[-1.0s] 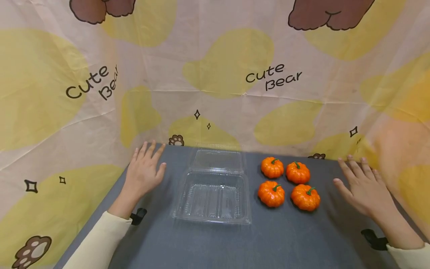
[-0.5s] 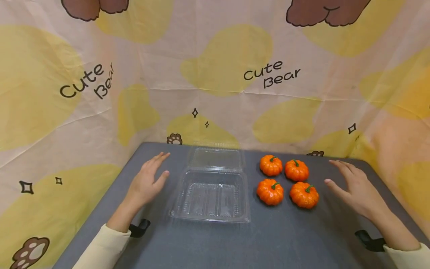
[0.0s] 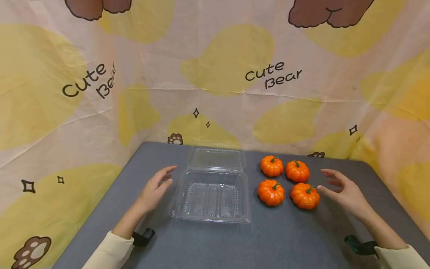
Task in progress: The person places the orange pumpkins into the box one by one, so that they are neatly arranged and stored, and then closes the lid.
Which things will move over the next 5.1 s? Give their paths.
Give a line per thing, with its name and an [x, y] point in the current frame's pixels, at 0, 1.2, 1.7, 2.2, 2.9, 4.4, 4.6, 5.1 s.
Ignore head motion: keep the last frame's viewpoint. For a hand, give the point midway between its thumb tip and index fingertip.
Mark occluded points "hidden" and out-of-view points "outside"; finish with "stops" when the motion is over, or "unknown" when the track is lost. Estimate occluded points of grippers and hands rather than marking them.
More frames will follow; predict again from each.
small orange pumpkin: [305, 197] [304, 196] [306, 195] [303, 185] [272, 177] [205, 195] [201, 197] [195, 201]
left hand: [171, 173] [179, 184] stops
right hand: [318, 179] [302, 192] [304, 191] [301, 181] [270, 174] [200, 191] [195, 194] [190, 199]

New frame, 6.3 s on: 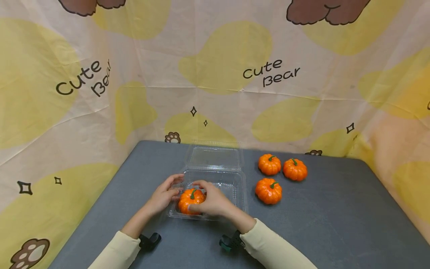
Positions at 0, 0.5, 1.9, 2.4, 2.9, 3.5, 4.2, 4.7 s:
small orange pumpkin: [268, 191] [268, 191] [268, 191] [268, 191] [267, 191] [267, 191] [264, 181] [250, 182]
right hand: [187, 196] [197, 189] [260, 174] [263, 183] [263, 185] [263, 185] [260, 176] [246, 178]

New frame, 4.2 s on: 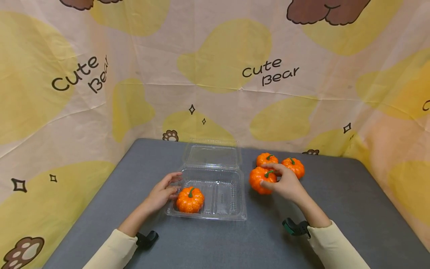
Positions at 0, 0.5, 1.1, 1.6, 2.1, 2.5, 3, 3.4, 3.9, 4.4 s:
small orange pumpkin: [263, 180] [249, 181] [229, 190] [221, 196] [219, 199] stops
right hand: [259, 175] [245, 177] [225, 186] [216, 193] [213, 197] [212, 200] [212, 200] [212, 199] [211, 194] [223, 178]

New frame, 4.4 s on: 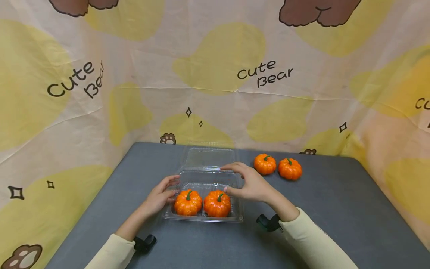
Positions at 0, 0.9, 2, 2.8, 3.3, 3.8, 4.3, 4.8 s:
small orange pumpkin: [290, 169] [290, 169] [290, 169] [289, 169] [290, 169] [290, 169] [286, 165] [276, 162]
right hand: [220, 180] [257, 153] [291, 152] [291, 162] [291, 162] [292, 163] [288, 158] [277, 156]

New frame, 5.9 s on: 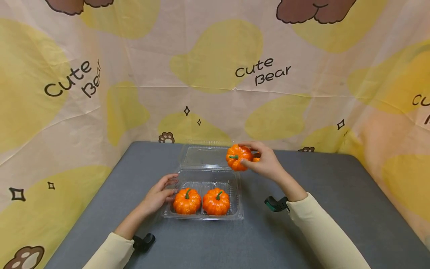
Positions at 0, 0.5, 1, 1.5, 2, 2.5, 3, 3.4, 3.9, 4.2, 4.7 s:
small orange pumpkin: [239, 158] [221, 161] [207, 168] [198, 174] [195, 177] stops
right hand: [237, 154] [218, 156] [201, 165] [191, 173] [188, 177] [187, 177] [189, 175] [188, 176] [190, 178] [190, 176] [194, 177]

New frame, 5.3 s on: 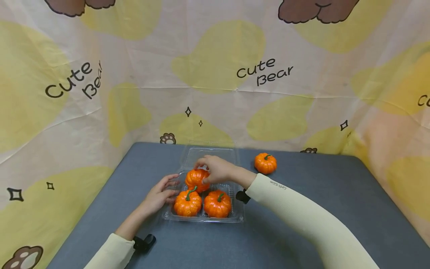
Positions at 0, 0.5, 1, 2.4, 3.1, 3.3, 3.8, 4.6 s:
right hand: [195, 176] [197, 167] [210, 158] [260, 145] [263, 156] [263, 157] [263, 158] [258, 161]

